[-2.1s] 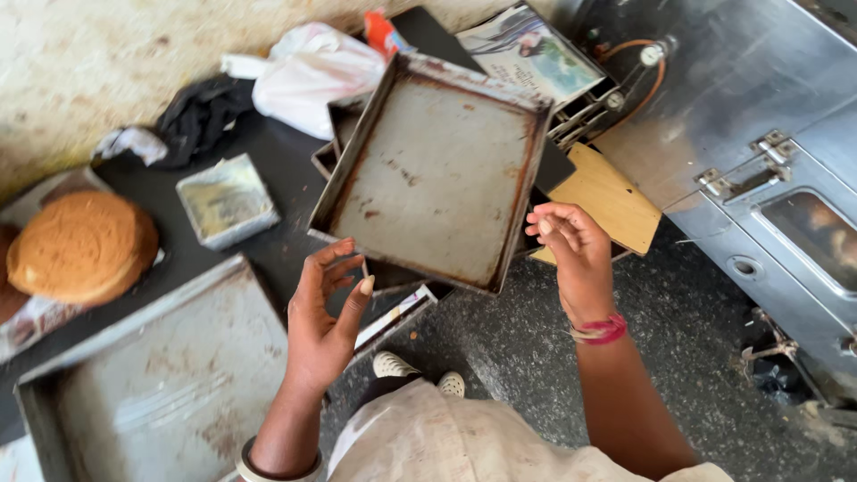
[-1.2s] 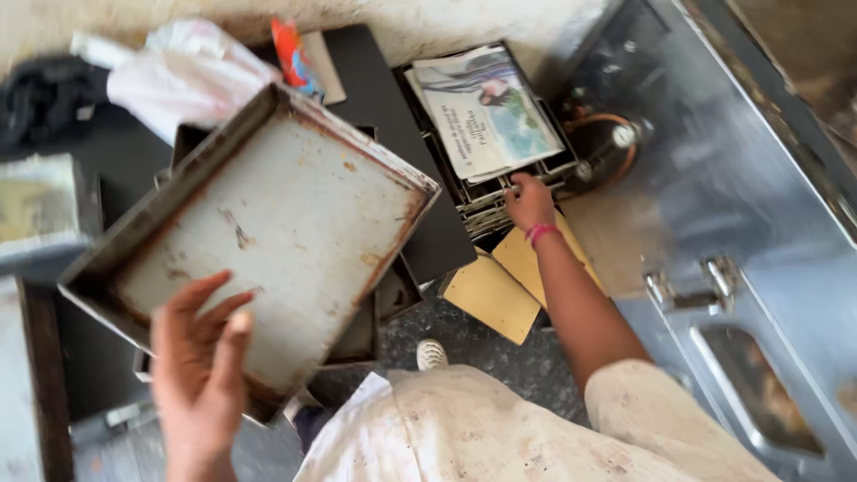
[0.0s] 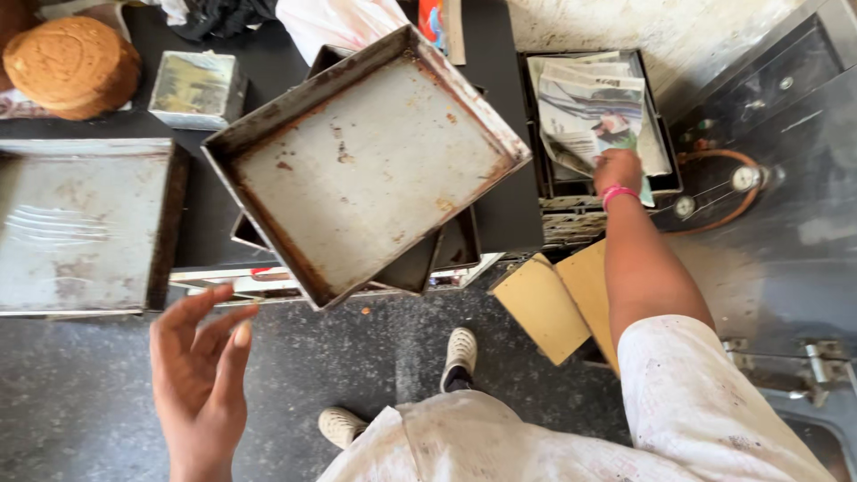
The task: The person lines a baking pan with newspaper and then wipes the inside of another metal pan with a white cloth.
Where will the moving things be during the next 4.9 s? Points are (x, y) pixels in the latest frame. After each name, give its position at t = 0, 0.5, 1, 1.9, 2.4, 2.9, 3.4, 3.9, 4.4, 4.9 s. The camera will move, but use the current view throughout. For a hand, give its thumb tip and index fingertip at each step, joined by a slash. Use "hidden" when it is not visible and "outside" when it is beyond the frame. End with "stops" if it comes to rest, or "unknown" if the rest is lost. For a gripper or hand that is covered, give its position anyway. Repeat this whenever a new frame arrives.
printed newspaper sheet with blue-green advert: (592, 114) (578, 84) (204, 259) outside outside outside outside outside outside outside
left hand: (242, 333)/(206, 300) (204, 368)/(169, 342) (132, 469)/(142, 423) outside outside outside outside outside outside outside
right hand: (593, 156)/(594, 153) (613, 114)/(622, 111) (238, 403)/(209, 409) outside outside outside outside outside outside outside

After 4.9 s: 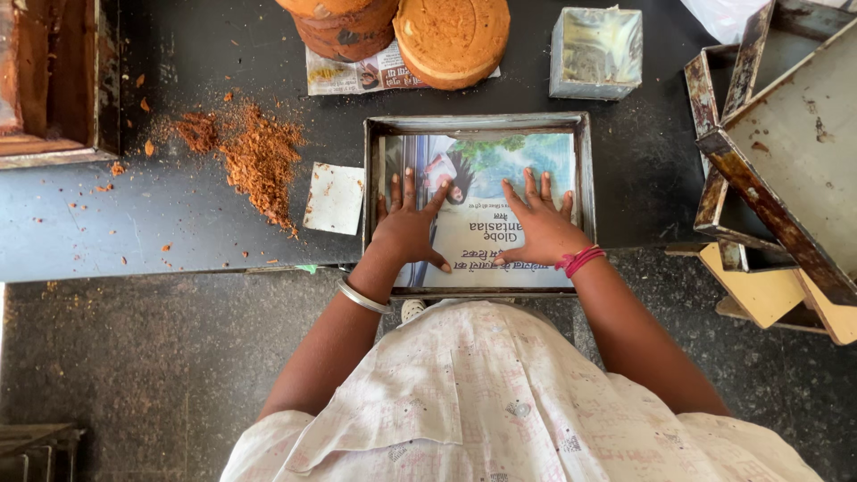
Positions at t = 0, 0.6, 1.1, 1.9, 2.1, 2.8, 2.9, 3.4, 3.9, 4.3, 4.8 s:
printed newspaper sheet with blue-green advert: (479, 208) (493, 200) (483, 192) outside outside outside outside outside outside outside outside
rectangular metal baking pan: (478, 205) (478, 205) (480, 195) outside outside outside outside outside outside outside outside
left hand: (445, 279)/(449, 180) (416, 216)/(395, 185) (381, 206)/(371, 205) outside outside outside outside outside outside outside outside
right hand: (495, 270)/(505, 181) (600, 182)/(613, 167) (583, 199)/(581, 223) outside outside outside outside outside outside outside outside

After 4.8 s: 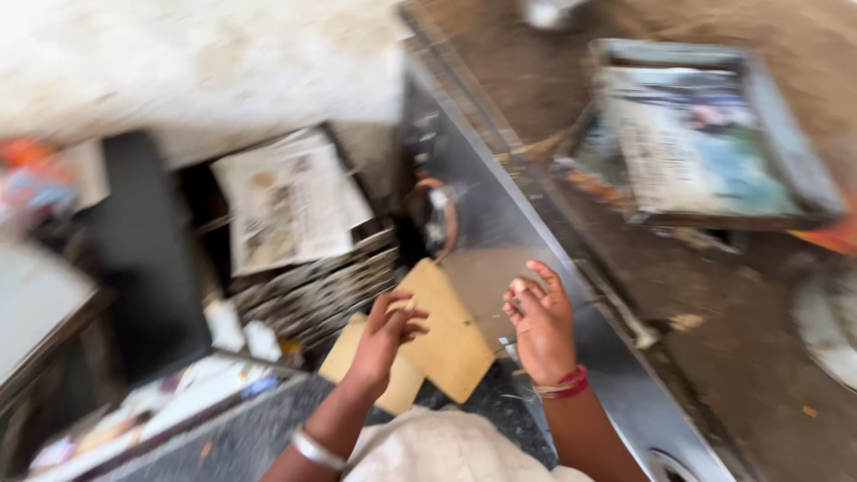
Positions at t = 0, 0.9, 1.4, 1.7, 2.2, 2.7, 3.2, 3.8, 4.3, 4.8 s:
rusty rectangular metal baking pan: (34, 315) (34, 315) (52, 372) (36, 344) outside outside outside outside stops
left hand: (407, 311)/(412, 298) outside outside outside outside outside outside outside outside outside
right hand: (523, 288)/(535, 266) (158, 420)/(150, 404) (210, 247)/(254, 247) (198, 235)/(253, 237) outside outside outside outside outside outside

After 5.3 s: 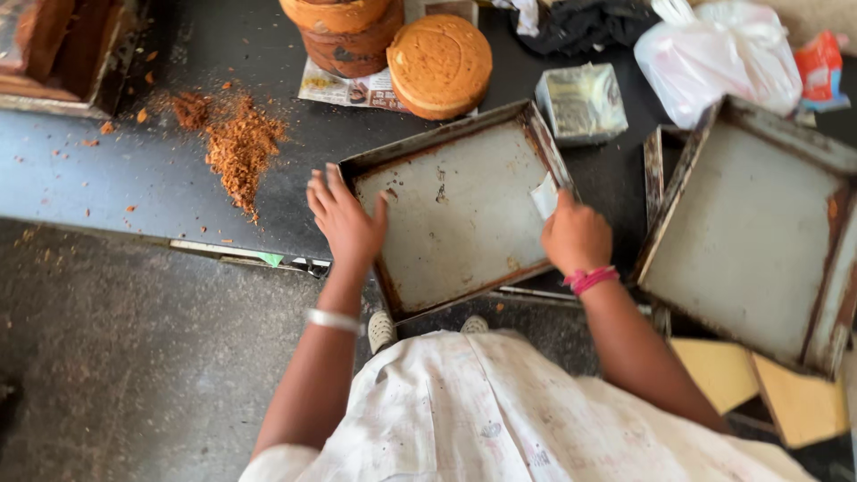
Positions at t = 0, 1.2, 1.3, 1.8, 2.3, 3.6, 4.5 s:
rusty rectangular metal baking pan: (455, 212) (456, 202) (467, 199) (459, 203) (461, 202) (473, 201) (475, 200)
flat whitish square scraper: (546, 198) (517, 106) (488, 112) (509, 121) (517, 118) (397, 152) (362, 145)
left hand: (385, 200)/(334, 167) (370, 188)/(335, 160) (370, 188)/(335, 160) (367, 188)/(336, 160) (368, 187)/(337, 160) (365, 181)/(336, 157) (358, 187)/(345, 160)
right hand: (551, 215)/(558, 208) (521, 113)/(526, 84) (489, 123)/(496, 99) (502, 116)/(515, 99) (507, 119)/(521, 101) (406, 169)/(412, 134) (376, 157)/(378, 145)

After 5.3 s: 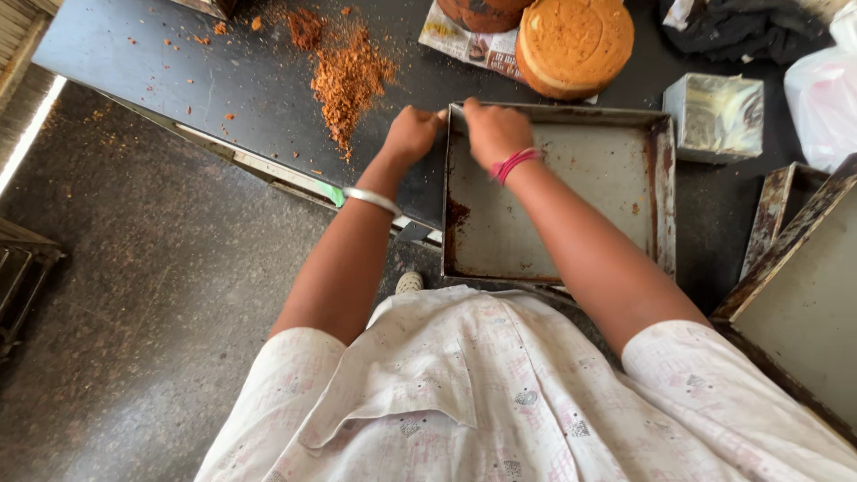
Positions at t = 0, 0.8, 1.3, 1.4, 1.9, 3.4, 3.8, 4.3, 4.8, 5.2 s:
flat whitish square scraper: hidden hidden hidden (450, 260) (450, 255) (457, 110) (499, 100) (457, 141) (465, 122) (474, 166)
left hand: (446, 113)/(441, 122) (443, 120)/(435, 122) (445, 115)/(432, 109) (443, 113)/(431, 109) (448, 113)/(432, 110) (451, 228)/(437, 176) (453, 228)/(438, 178) (447, 227)/(438, 180) (447, 222)/(440, 177) (449, 217)/(443, 175)
right hand: (483, 127)/(480, 117) (470, 238)/(465, 236) (471, 220)/(464, 218) (466, 250)/(464, 248) (456, 245)/(456, 241) (474, 116)/(474, 112) (507, 118)/(511, 107) (472, 142)/(474, 132) (479, 132)/(473, 125) (485, 165)/(489, 159)

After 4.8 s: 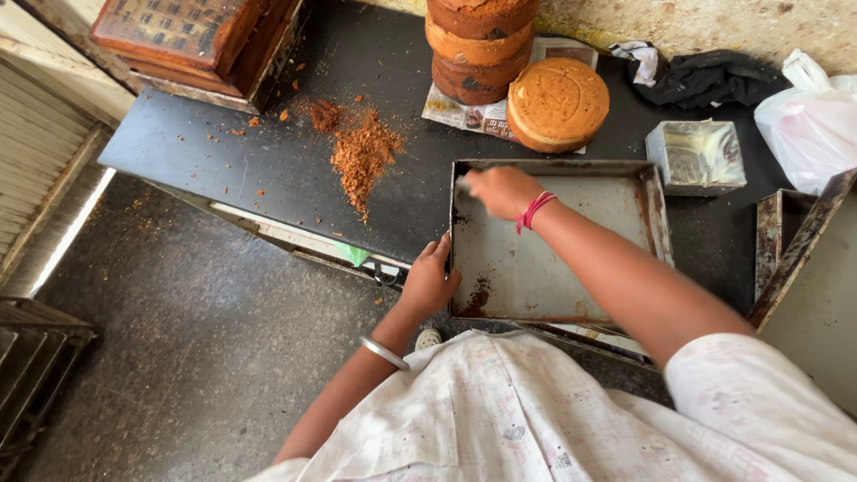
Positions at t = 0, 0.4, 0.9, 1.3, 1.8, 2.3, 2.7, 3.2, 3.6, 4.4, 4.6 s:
rusty rectangular metal baking pan: (560, 241) (559, 244) (554, 249) (555, 252) (556, 253) (553, 245) (552, 247) (537, 242) (540, 242) stops
flat whitish square scraper: (465, 185) (476, 222) (479, 253) (590, 214) (608, 190) (507, 254) (523, 241) (530, 248) (603, 222) (608, 279) (622, 183)
left hand: (454, 274)/(445, 233) (455, 269)/(447, 232) (453, 255)/(444, 226) (452, 253)/(450, 220) (456, 253)/(450, 221) (457, 245)/(449, 215) (465, 217)/(454, 192) (453, 212)/(446, 188) stops
right hand: (478, 192)/(472, 187) (485, 221)/(489, 215) (509, 261)/(509, 255) (585, 213)/(592, 210) (597, 200)/(608, 192) (520, 258)/(520, 242) (549, 235)/(547, 227) (556, 235)/(547, 233) (636, 224)/(617, 222) (622, 276)/(630, 272) (642, 200)/(642, 196)

